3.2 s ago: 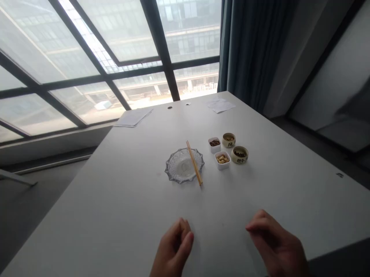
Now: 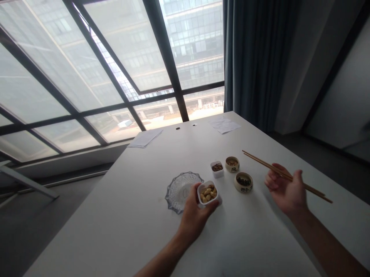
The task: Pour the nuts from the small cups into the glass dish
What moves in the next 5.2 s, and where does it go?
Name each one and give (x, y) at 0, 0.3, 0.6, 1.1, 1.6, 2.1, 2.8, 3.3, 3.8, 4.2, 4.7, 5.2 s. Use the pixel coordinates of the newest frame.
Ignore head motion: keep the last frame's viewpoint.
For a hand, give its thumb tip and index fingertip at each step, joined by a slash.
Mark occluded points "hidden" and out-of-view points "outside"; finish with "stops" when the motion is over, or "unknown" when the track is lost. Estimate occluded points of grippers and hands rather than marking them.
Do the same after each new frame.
pair of wooden chopsticks: (285, 175) (279, 177) (279, 176) (281, 174) (283, 174) (281, 171) (276, 174) (277, 171) (278, 170) (281, 168) (276, 171) (272, 173)
small square plastic cup: (208, 193) (177, 193) (179, 184) (217, 185) (226, 186) stops
small square plastic cup: (217, 168) (217, 168) (217, 168) (217, 168) (218, 169) (210, 159) (181, 184) (195, 163) (218, 167) stops
round beige ceramic cup: (232, 164) (232, 164) (232, 164) (232, 164) (232, 164) (232, 164) (232, 164) (232, 164) (232, 164) (232, 164) (232, 162) (201, 155)
left hand: (215, 199)/(205, 185) (177, 196)/(181, 185) (174, 188)/(187, 184) (217, 194)/(214, 178) (224, 178)/(215, 162) (212, 163)/(210, 157) (169, 186)/(187, 181) (192, 170)/(194, 156) (217, 166)/(215, 162) (227, 161)/(226, 155) (234, 161)/(233, 157) (202, 164)/(203, 147)
right hand: (300, 166)/(274, 165) (292, 168)/(270, 168) (291, 169)/(271, 168) (291, 167)/(275, 166) (285, 168)/(282, 170) (281, 167)/(279, 169) (276, 168)/(274, 171) (278, 167)/(276, 169) (281, 166)/(279, 168) (282, 164)/(279, 165) (283, 167)/(276, 168) (277, 169)/(277, 172)

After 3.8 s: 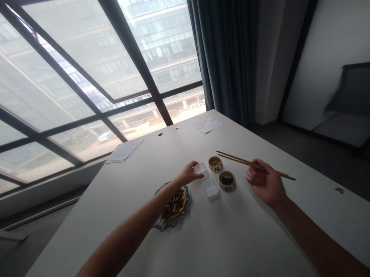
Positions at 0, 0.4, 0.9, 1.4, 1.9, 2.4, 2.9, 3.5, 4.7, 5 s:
pair of wooden chopsticks: (255, 165) (257, 163) (254, 166) (251, 169) (247, 172) (252, 167) (257, 162) stops
round beige ceramic cup: (216, 164) (216, 164) (216, 162) (180, 162) (164, 193) (172, 177) (218, 158) (219, 164) stops
left hand: (202, 169)/(200, 166) (211, 163)/(210, 156) (218, 161)/(217, 157) (184, 171)/(182, 153) (158, 200)/(174, 192) (178, 185)/(177, 165) (221, 157)/(220, 153) (216, 160)/(216, 154) (214, 195)/(212, 173) (231, 193)/(224, 174)
right hand: (257, 161)/(255, 163) (257, 159)/(256, 160) (259, 161)/(254, 163) (255, 164)/(255, 167) (251, 167)/(251, 170) (257, 163)/(257, 165) (263, 157)/(263, 161) stops

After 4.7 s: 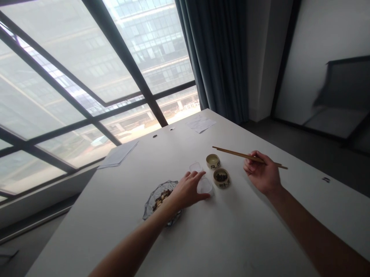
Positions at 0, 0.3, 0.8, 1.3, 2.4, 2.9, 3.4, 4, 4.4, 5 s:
pair of wooden chopsticks: (249, 157) (250, 157) (253, 154) (244, 163) (169, 224) (177, 209) (173, 214) (171, 228) (167, 230) (171, 225)
round beige ceramic cup: (221, 178) (221, 179) (210, 165) (149, 201) (149, 208) (154, 202) (153, 201) (151, 204) (151, 204) (151, 199)
left hand: (208, 194)/(206, 172) (225, 190)/(218, 172) (217, 173)/(208, 160) (150, 206)/(156, 189) (150, 213)/(155, 196) (149, 204)/(163, 196) (147, 204)/(162, 196) (155, 208)/(156, 191) (150, 202)/(162, 193) (152, 203)/(159, 188)
right hand: (254, 153)/(254, 156) (255, 153)/(255, 155) (259, 152)/(259, 153) (247, 159)/(248, 161) (155, 222)/(155, 229) (169, 207)/(167, 210) (164, 213)/(163, 214) (160, 225)/(157, 238) (160, 229)/(158, 242) (167, 224)/(160, 233)

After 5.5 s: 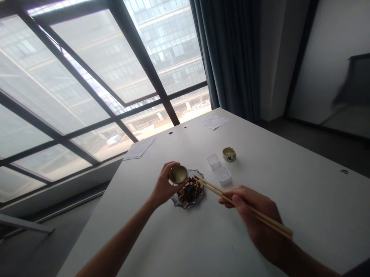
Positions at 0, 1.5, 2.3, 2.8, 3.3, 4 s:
pair of wooden chopsticks: (237, 202) (301, 223) (242, 207) (244, 209) (248, 210) (225, 201)
round beige ceramic cup: (178, 175) (241, 167) stops
left hand: (186, 180)/(181, 164) (238, 155)/(235, 148) (157, 198)/(158, 196) stops
right hand: (236, 196)/(225, 195) (311, 219)/(291, 216) (244, 205)/(236, 204) (244, 205)/(240, 205) (247, 204)/(243, 205) (231, 199)/(225, 199)

